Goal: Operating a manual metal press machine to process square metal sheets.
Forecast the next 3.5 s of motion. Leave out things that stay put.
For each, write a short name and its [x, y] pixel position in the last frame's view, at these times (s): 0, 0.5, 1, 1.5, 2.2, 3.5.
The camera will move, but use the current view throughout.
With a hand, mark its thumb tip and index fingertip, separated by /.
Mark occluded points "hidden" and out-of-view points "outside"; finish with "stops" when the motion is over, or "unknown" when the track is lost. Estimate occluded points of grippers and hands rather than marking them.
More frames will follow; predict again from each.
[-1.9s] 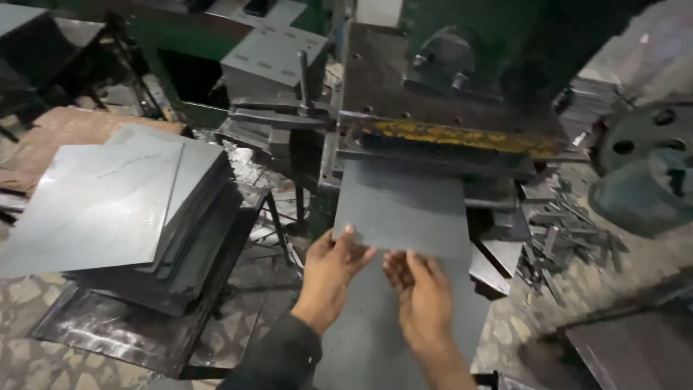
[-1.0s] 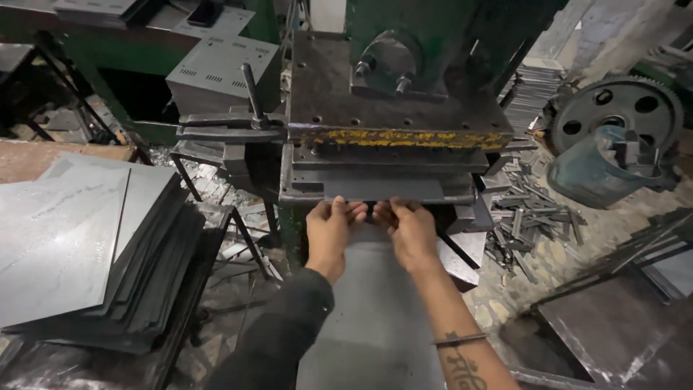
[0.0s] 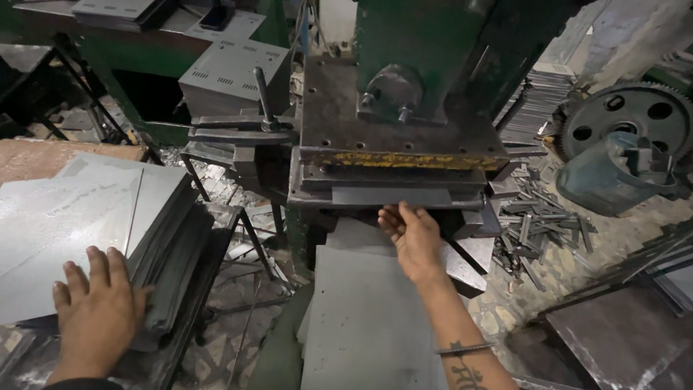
square grey metal sheet: [391, 196] [388, 249] [386, 324] stops
square grey metal sheet: [60, 238] [58, 240] [39, 197] [322, 215] [368, 216] [385, 193]
left hand: [146, 284]/[111, 251] [136, 279]/[112, 257] outside [257, 250]/[263, 243] [316, 239]/[321, 241] [336, 200]/[341, 202]
right hand: [402, 204]/[396, 206] [404, 329]/[395, 307] unknown

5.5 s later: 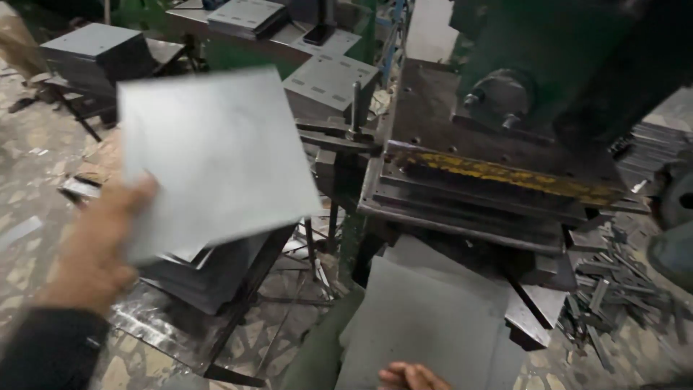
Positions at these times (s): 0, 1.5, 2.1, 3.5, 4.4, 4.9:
square grey metal sheet: [214, 160] [469, 221] [467, 221] [417, 343] stops
square grey metal sheet: hidden [203, 197] [203, 197] [407, 244] [446, 219] [453, 220]
left hand: [147, 176]/[152, 189] [409, 218]/[415, 223] [230, 141]/[220, 143] [353, 240]/[352, 236] [399, 221]/[387, 227] [402, 217]/[397, 220]

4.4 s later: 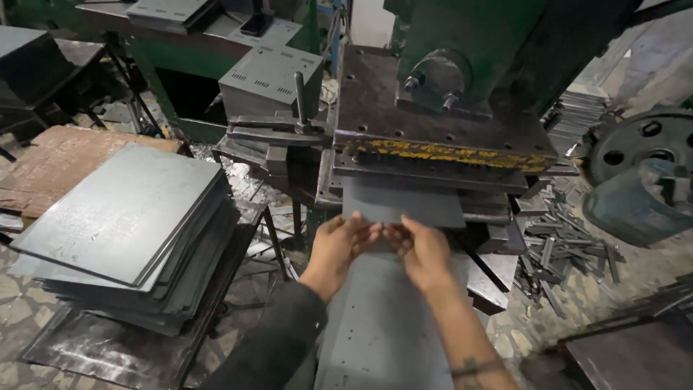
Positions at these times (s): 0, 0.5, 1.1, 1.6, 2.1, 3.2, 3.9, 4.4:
square grey metal sheet: [403, 204] [410, 204] [418, 208] [417, 210] [413, 270] [388, 325] stops
square grey metal sheet: [121, 213] [121, 213] [121, 213] [114, 224] [13, 168] [401, 202] [419, 204] [419, 206]
left hand: [358, 212]/[348, 219] [361, 207]/[358, 211] [247, 180]/[253, 181] [178, 269]/[154, 234] [19, 261]/outside [348, 211]/[352, 214] [363, 209]/[370, 213] [365, 218]/[369, 223]
right hand: [402, 214]/[404, 224] [408, 207]/[411, 214] [419, 209]/[420, 213] [421, 213]/[417, 212] [424, 319]/[397, 334] [410, 207]/[413, 213] [425, 208]/[430, 214] [425, 207]/[431, 213]

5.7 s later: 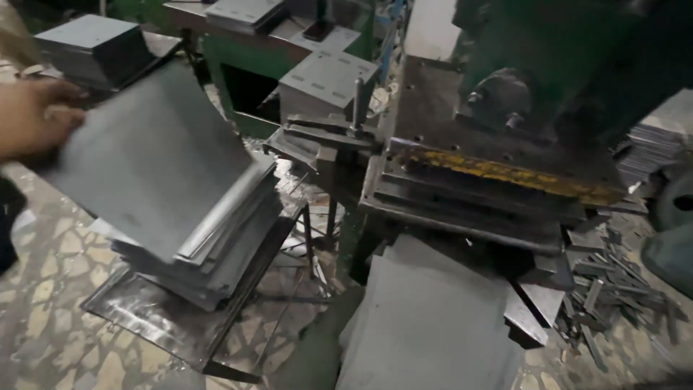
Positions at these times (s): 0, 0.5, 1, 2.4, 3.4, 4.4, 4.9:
square grey metal sheet: [152, 157] [185, 202] [197, 119] [461, 215] [482, 221] [426, 340] [426, 340]
square grey metal sheet: hidden hidden hidden [180, 201] [180, 201] [188, 196] [276, 182]
left hand: [70, 117]/[75, 98] [247, 240]/[227, 210] [164, 138]/[163, 129] [389, 214]/[390, 218] [409, 221]/[412, 233] [229, 218]/[227, 194] [221, 179]/[230, 187]

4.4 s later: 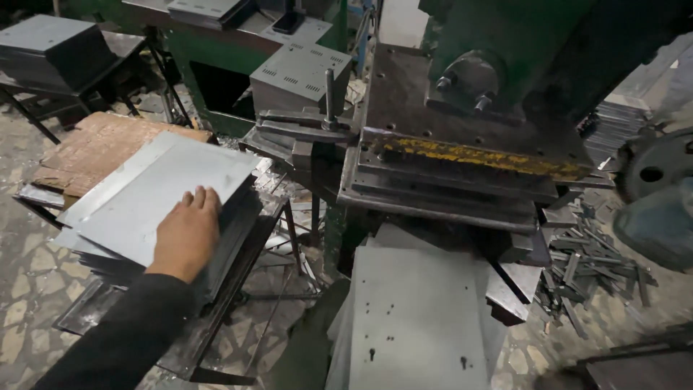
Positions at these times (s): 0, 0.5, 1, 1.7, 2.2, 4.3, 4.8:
square grey metal sheet: [165, 195] [257, 176] [409, 223] [427, 201] [437, 206] [396, 328] [396, 328]
square grey metal sheet: hidden [155, 199] [155, 199] [155, 199] [155, 199] [145, 193] [141, 200]
left hand: [212, 215]/[208, 190] [199, 175]/[210, 183] [355, 200]/[348, 203] [367, 205]/[360, 208] [378, 204]/[380, 206] [194, 208]/[193, 187] [172, 215]/[164, 208]

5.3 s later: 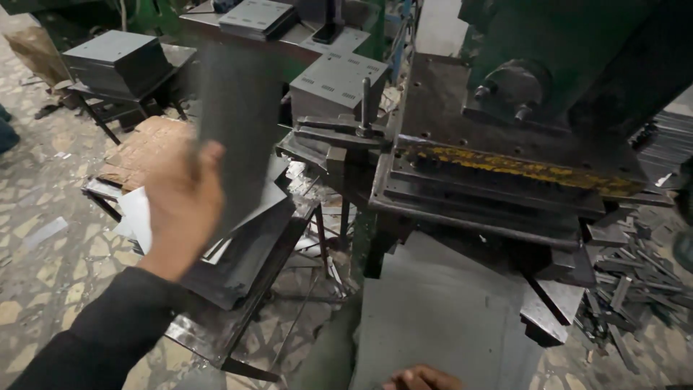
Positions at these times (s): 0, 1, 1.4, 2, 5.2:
square grey metal sheet: [233, 135] [466, 222] [465, 212] [481, 217] [442, 338]
square grey metal sheet: hidden [205, 211] [205, 211] [205, 211] [265, 196]
left hand: [209, 156]/[215, 149] [401, 224]/[398, 225] [402, 212]/[404, 216] [417, 213]/[422, 217] [258, 168]/[264, 146]
right hand: [406, 373]/[397, 382] [469, 243]/[471, 248] [467, 225]/[472, 227] [484, 225]/[487, 227] unknown

